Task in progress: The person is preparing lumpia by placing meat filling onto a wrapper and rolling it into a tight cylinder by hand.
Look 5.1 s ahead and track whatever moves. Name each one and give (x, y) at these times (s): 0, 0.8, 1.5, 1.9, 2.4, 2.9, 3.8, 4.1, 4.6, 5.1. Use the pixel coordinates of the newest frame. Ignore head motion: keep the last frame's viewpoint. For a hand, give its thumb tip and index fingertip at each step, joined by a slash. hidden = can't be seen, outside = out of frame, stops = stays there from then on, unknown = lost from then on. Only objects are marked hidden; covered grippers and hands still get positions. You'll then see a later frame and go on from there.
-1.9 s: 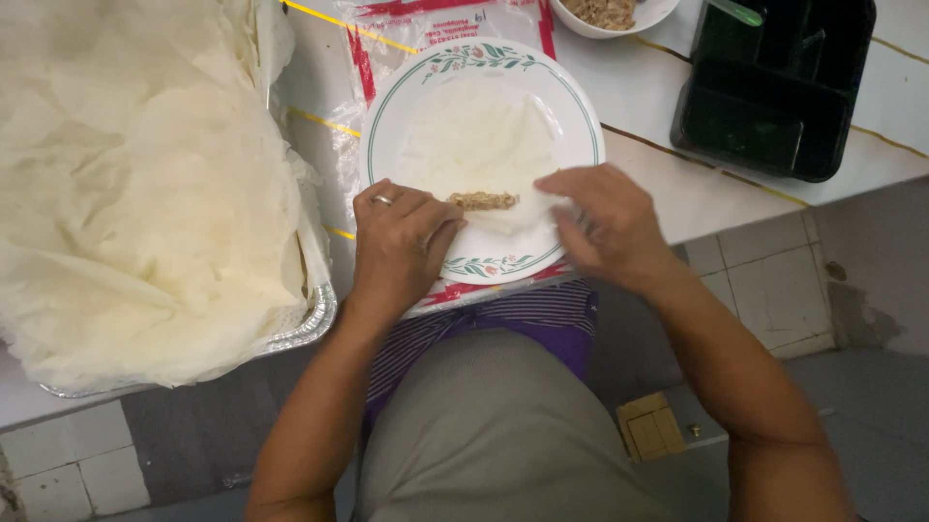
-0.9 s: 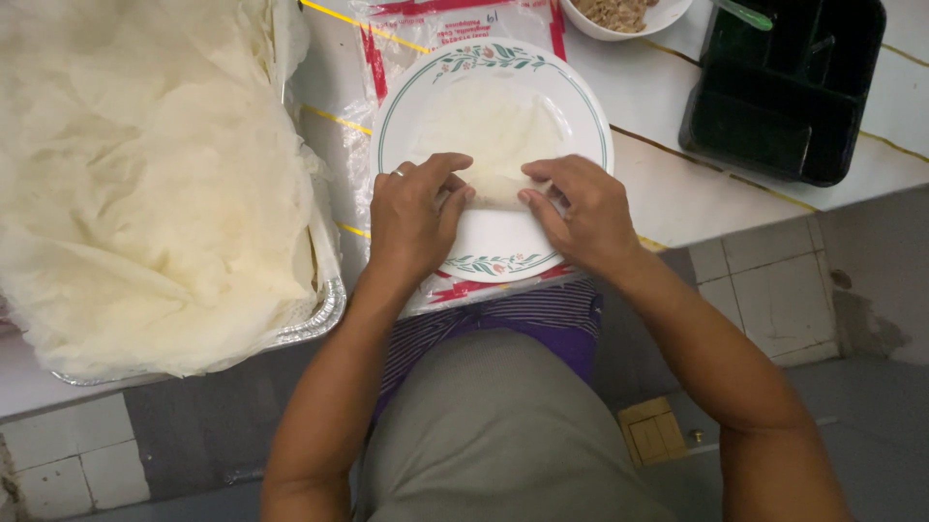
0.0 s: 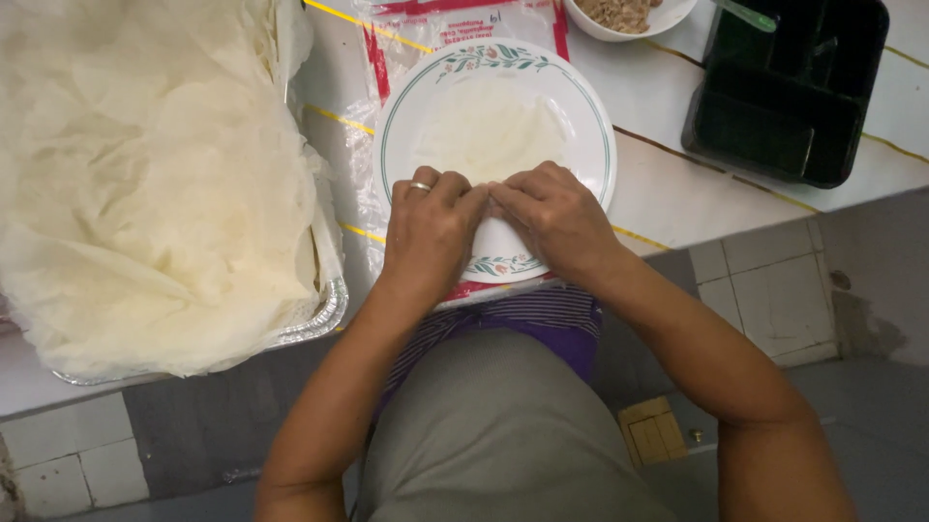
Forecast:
left hand: (477, 202)/(481, 198) (484, 203)/(486, 203) (495, 201)/(496, 202) (495, 203)/(497, 197) (495, 208)/(499, 195) (494, 205)/(482, 206) (488, 193)/(479, 206) (496, 191)/(483, 205) (498, 197)/(514, 193) (499, 195)/(518, 193)
right hand: (493, 203)/(491, 187) (509, 204)/(506, 191) (528, 209)/(522, 192) (548, 208)/(554, 198) (533, 192)/(529, 179) (491, 83)/(479, 63) (431, 28)/outside (540, 131)/(530, 81) (542, 209)/(541, 201) (539, 204)/(538, 199)

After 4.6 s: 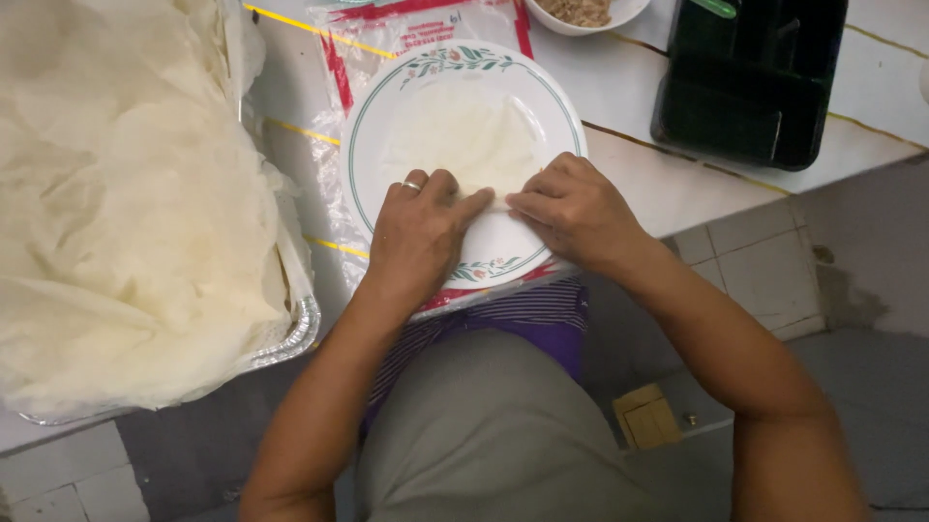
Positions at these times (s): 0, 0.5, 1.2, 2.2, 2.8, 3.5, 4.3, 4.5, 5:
right hand: (513, 211)/(512, 203) (511, 206)/(509, 202) (512, 151)/(525, 107) (500, 194)/(501, 128) (507, 208)/(501, 203) (506, 223)/(498, 186) (513, 217)/(507, 184) (511, 217)/(501, 180) (505, 214)/(508, 155)

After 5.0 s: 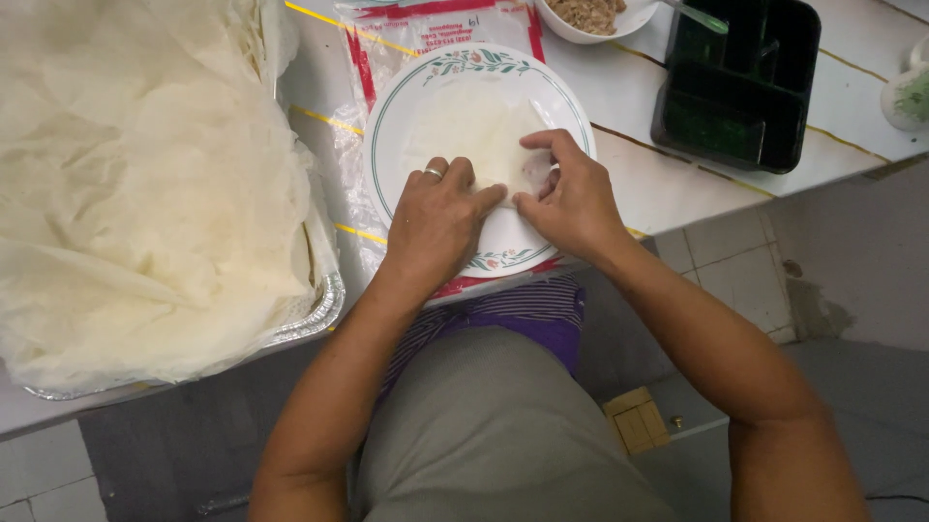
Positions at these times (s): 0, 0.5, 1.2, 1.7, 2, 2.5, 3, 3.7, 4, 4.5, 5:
left hand: (481, 194)/(499, 192) (483, 194)/(498, 192) (485, 198)/(487, 192) (485, 200)/(494, 186) (485, 198)/(489, 188) (486, 196)/(497, 188) (484, 195)/(496, 191) (487, 193)/(497, 191) (488, 194)/(498, 191) (484, 194)/(495, 190) (447, 215)/(446, 172)
right hand: (525, 201)/(530, 144) (515, 200)/(534, 137) (504, 212)/(504, 166) (532, 185)/(511, 153) (510, 170)/(488, 154) (502, 175)/(491, 147) (498, 161)/(484, 124) (507, 176)/(498, 157) (496, 181)/(489, 151) (503, 188)/(497, 171) (479, 208)/(469, 184)

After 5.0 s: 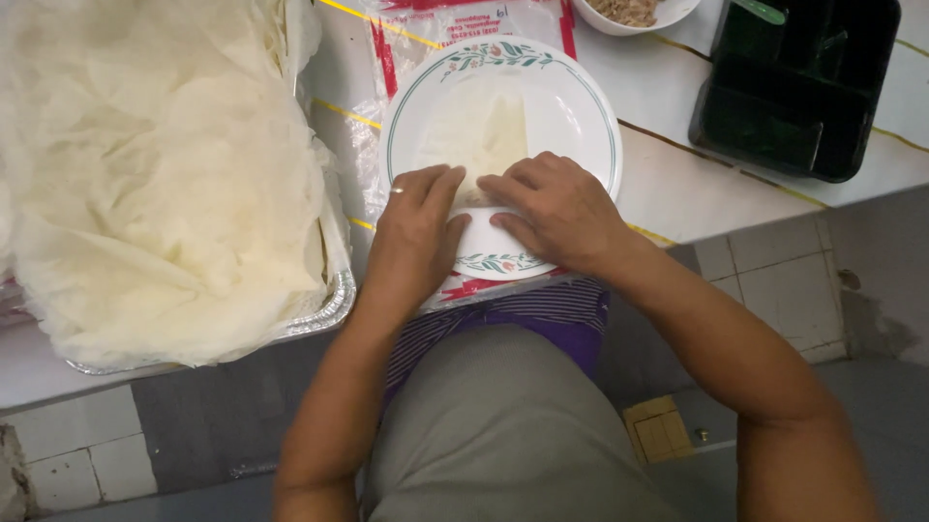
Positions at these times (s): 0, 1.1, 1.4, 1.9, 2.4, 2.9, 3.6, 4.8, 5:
thin lumpia wrapper with meat filling: (479, 148) (482, 148) (484, 147) (485, 147) stops
left hand: (460, 216)/(460, 173) (439, 199)/(451, 208) (443, 204)/(456, 202) (442, 209)/(450, 201) (451, 200)/(459, 191) (473, 196)/(465, 168) (474, 218)/(487, 182) (486, 247)/(486, 205) (483, 256)/(476, 212)
right hand: (493, 210)/(483, 185) (492, 200)/(472, 193) (495, 201)/(474, 193) (498, 202)/(478, 194) (502, 208)/(481, 197) (503, 209)/(485, 195) (504, 163)/(497, 164) (495, 158)/(499, 157) (496, 156)/(502, 156)

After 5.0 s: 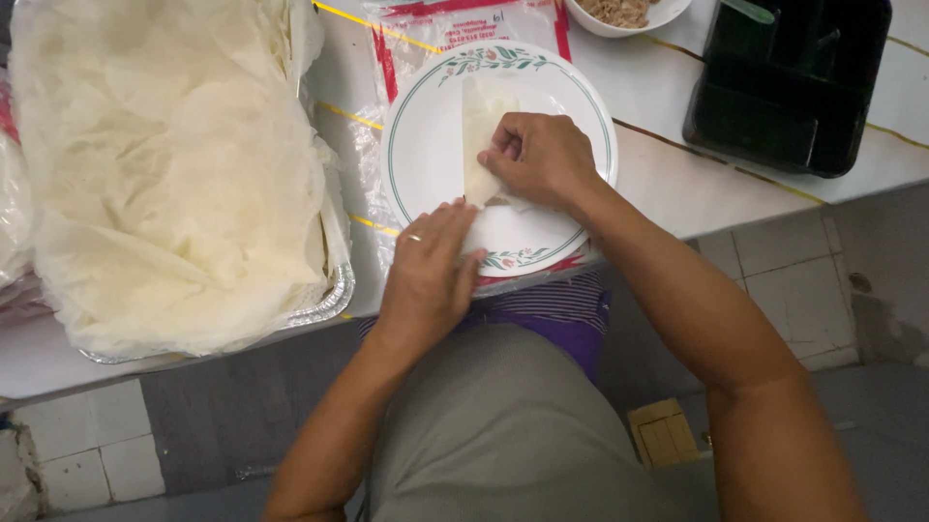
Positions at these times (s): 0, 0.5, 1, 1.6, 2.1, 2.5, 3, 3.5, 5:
left hand: (481, 250)/(474, 207) (488, 212)/(499, 176) (505, 231)/(500, 190) (515, 233)/(501, 194) (526, 240)/(507, 177) (525, 243)/(507, 179) (526, 242)/(506, 180) (520, 240)/(500, 175) (518, 241)/(507, 176)
right hand: (493, 153)/(500, 154) (493, 155)/(501, 155) (510, 132)/(509, 117) (486, 124)/(511, 95) (491, 123)/(514, 80) (497, 148)/(485, 96) (472, 189)/(447, 129) (478, 74)/(466, 36) (493, 167)/(477, 91)

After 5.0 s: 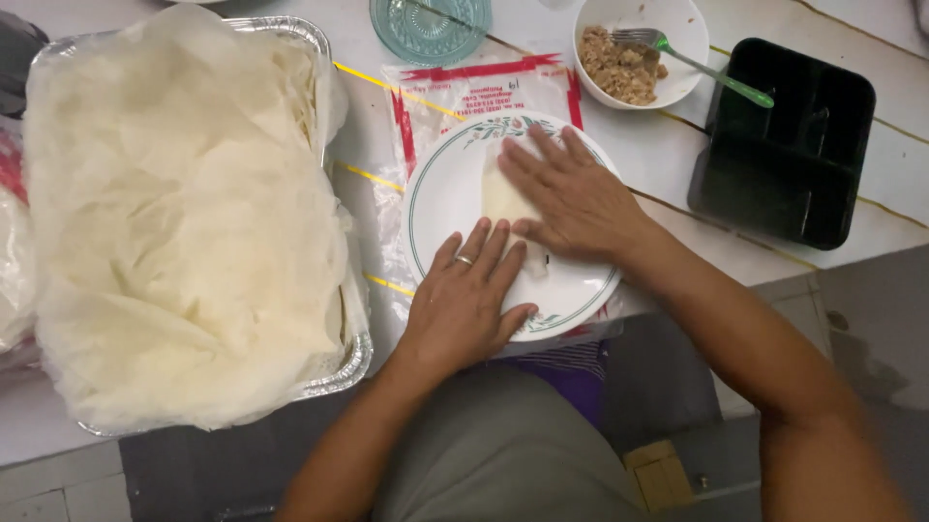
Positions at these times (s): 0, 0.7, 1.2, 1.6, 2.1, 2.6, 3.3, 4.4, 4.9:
right hand: (511, 237)/(495, 159) (520, 283)/(503, 211) (499, 248)/(481, 175) (513, 256)/(485, 195) (549, 279)/(543, 205) (499, 167)/(503, 115) (437, 91)/(437, 52) (530, 232)/(514, 157) (552, 305)/(521, 237)

